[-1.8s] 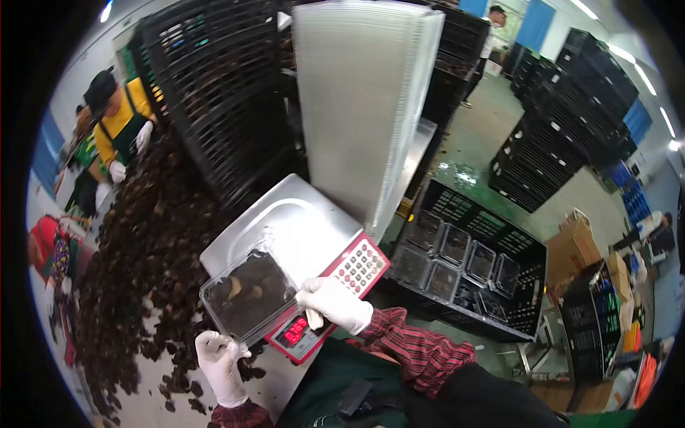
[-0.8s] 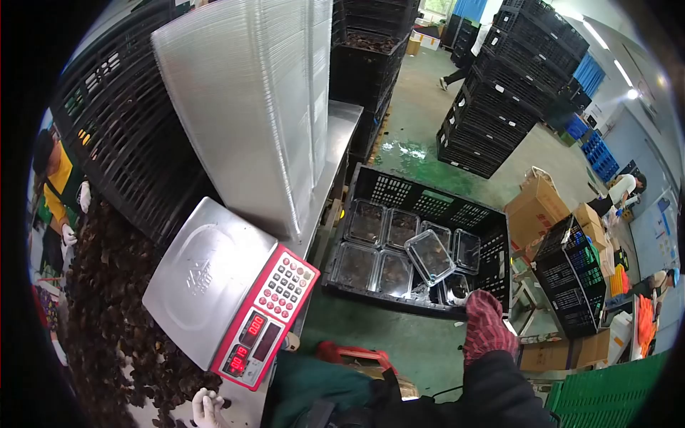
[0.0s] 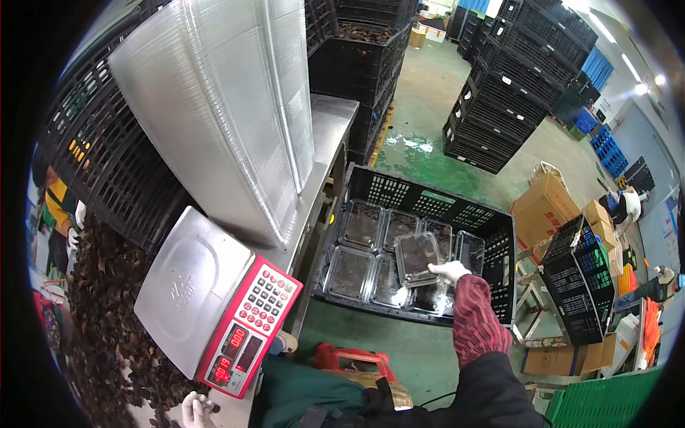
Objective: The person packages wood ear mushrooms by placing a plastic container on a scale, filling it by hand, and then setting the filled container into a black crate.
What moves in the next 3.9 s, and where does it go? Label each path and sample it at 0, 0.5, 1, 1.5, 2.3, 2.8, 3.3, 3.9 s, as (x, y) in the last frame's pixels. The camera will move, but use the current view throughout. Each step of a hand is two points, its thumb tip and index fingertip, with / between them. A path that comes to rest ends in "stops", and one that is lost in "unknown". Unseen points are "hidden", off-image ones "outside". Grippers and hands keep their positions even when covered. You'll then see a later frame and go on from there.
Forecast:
clear plastic clamshell container: (417, 258) (466, 298) hidden hidden hidden hidden hidden hidden
clear plastic clamshell container: hidden hidden hidden hidden (172, 300) (172, 307) (170, 304) (154, 311)
handful of wood ear mushrooms: hidden hidden hidden hidden hidden (181, 413) (166, 402) (164, 334)
left hand: (196, 401)/(193, 393) (199, 399)/(198, 391) (202, 408)/(199, 399) (188, 374)/(175, 359) (150, 363)/(142, 348) (180, 417)/(166, 407) (162, 408)/(151, 401) (163, 364)/(144, 345)
right hand: (428, 268)/(438, 278) (476, 303)/(481, 306) outside (158, 25)/(184, 12) (202, 343)/(199, 333) (205, 308)/(207, 292) (202, 311)/(210, 304) (192, 312)/(201, 308)

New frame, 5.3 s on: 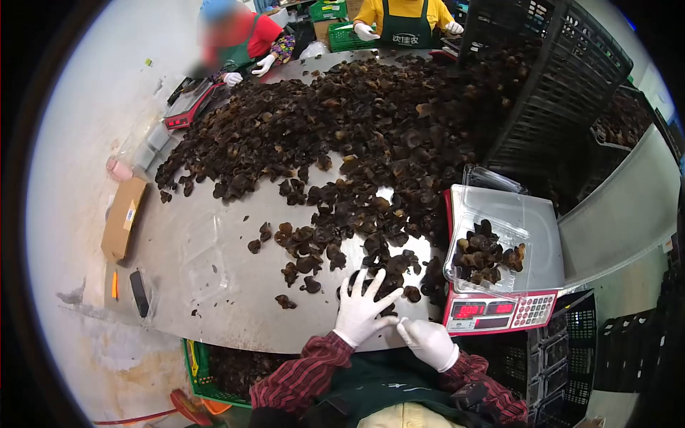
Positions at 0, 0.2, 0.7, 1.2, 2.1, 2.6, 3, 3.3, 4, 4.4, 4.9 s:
handful of wood ear mushrooms: (369, 289) (362, 284) (488, 245) hidden hidden hidden hidden hidden hidden hidden hidden
wood ear mushroom scrap: hidden hidden hidden hidden (482, 267) (481, 279) (271, 364) hidden hidden hidden hidden
handful of wood ear mushrooms: hidden hidden hidden hidden hidden hidden hidden (298, 269) (387, 222) (495, 239) hidden
left hand: (394, 317)/(400, 289) (379, 290)/(384, 283) (503, 280)/(510, 265) (472, 272)/(472, 258) (465, 268)/(476, 261) (490, 284)/(493, 265) (281, 364)/(285, 358) (281, 295)/(274, 268) (395, 224)/(399, 209) (513, 287)/(534, 266) (459, 248)/(470, 220)
right hand: (401, 329)/(407, 330) (481, 309)/(481, 312) (519, 271)/(518, 267) (532, 266)/(533, 265) (492, 270)/(494, 273) (498, 282)/(498, 288) (557, 270)/(547, 288) (553, 269)/(541, 288) (521, 269)/(521, 267) (526, 269)/(520, 269) (530, 273)/(527, 273)

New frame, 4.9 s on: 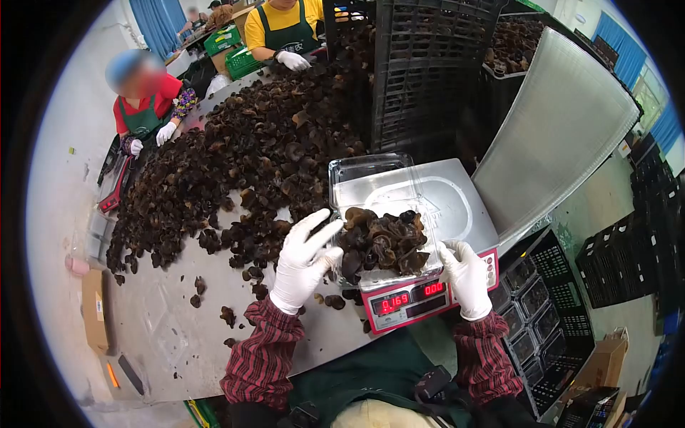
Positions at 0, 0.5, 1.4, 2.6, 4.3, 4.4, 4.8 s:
clear plastic clamshell container: (380, 221) (379, 221) (379, 219) (542, 308) hidden hidden hidden
left hand: (338, 253)/(338, 223) (310, 274)/(307, 264) (339, 193)/(328, 164) (380, 320)/(383, 299) (254, 299)/(248, 286) (258, 296)/(250, 283) (248, 290)/(247, 275)
right hand: (440, 249)/(443, 247) (452, 249)/(449, 264) (430, 250)/(430, 273) (579, 309)/(575, 318) (606, 67)/(613, 73) (616, 70)/(623, 80) (417, 288)/(419, 270)

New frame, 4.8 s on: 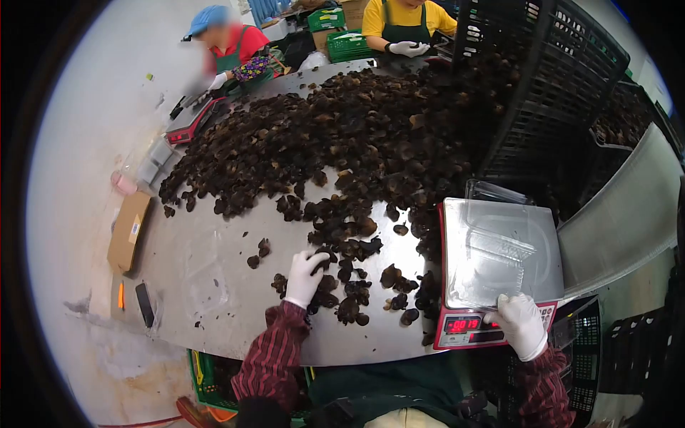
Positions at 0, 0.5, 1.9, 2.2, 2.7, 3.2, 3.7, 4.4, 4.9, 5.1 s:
clear plastic clamshell container: (495, 249) (491, 248) (487, 242) (485, 246) (482, 249) (482, 252) (482, 241) (486, 239) stops
handful of wood ear mushrooms: (319, 267) (469, 240) hidden hidden hidden hidden hidden hidden hidden hidden
handful of wood ear mushrooms: hidden hidden (498, 276) (473, 279) (473, 279) (473, 279) hidden hidden hidden hidden
handful of wood ear mushrooms: hidden hidden hidden (301, 295) (314, 291) (366, 270) (504, 263) hidden hidden hidden
left hand: (320, 270)/(326, 255) (457, 255)/(477, 237) (482, 291)/(492, 280) (453, 299)/(462, 275) (333, 305)/(329, 277) (371, 269)/(371, 258) (490, 277)/(501, 256) (497, 269)/(502, 263) (486, 259)/(503, 247) (490, 258)/(504, 246)
right hand: (494, 318)/(502, 301) (517, 289)/(517, 285) (521, 293)/(517, 273) (533, 292)/(532, 269) (538, 289)/(539, 278) (519, 285)/(531, 277) (523, 283)/(535, 269) (513, 277)/(520, 273) (508, 283)/(508, 261) (504, 283)/(497, 272)

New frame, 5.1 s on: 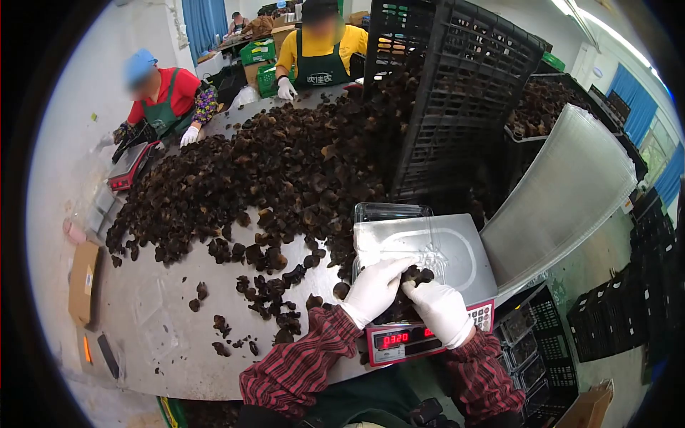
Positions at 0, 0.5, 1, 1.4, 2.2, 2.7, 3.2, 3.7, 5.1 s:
wood ear mushroom scrap: hidden (393, 288) (250, 377) hidden hidden hidden hidden hidden hidden
handful of wood ear mushrooms: hidden hidden hidden hidden (244, 295) (269, 269) (405, 279) hidden hidden
left hand: (400, 274)/(413, 260) (403, 288)/(401, 264) (260, 388)/(265, 375) (210, 379)/(199, 361) (246, 293)/(246, 287) (274, 272)/(273, 262) (415, 307)/(430, 284) (263, 302)/(265, 282) (397, 306)/(406, 281)
right hand: (420, 294)/(410, 285) (439, 284)/(433, 271) (386, 336)/(381, 342) (309, 369)/(321, 369) (311, 357)/(325, 363) (325, 370)/(340, 375) (473, 317)/(468, 324) (478, 305)/(471, 313) (434, 278)/(440, 279)

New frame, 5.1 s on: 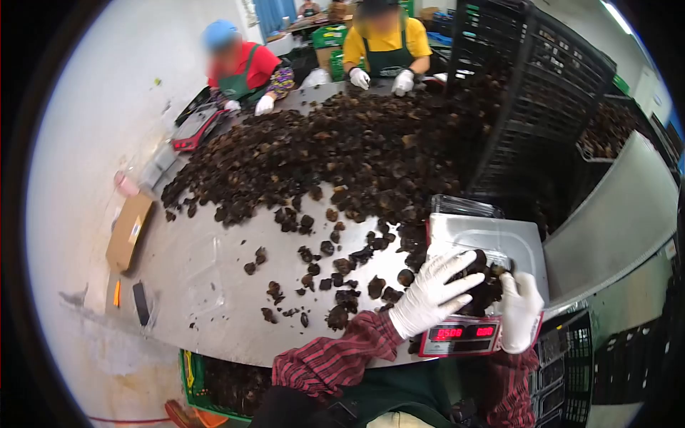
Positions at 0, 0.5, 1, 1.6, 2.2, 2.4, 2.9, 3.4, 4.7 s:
clear plastic clamshell container: (469, 260) (465, 261) (465, 261) (465, 261) (465, 263) (470, 259) (459, 279) (464, 280) hidden
wood ear mushroom piece: hidden hidden (326, 247) (406, 234) (440, 258) (440, 258) hidden hidden hidden
left hand: (465, 298)/(480, 274) (291, 361)/(296, 356) (320, 278)/(333, 246) (400, 245)/(402, 236) (430, 226)/(433, 209) (441, 218)/(434, 191) (423, 306)/(423, 283) (430, 310)/(424, 282) (418, 221)/(427, 201)
right hand: (502, 277)/(507, 279) (389, 347)/(396, 345) (389, 355)/(396, 355) (517, 309)/(518, 308) (510, 304)/(505, 310) (516, 295)/(498, 316) (519, 303)/(498, 315) (502, 314)/(497, 319) unknown

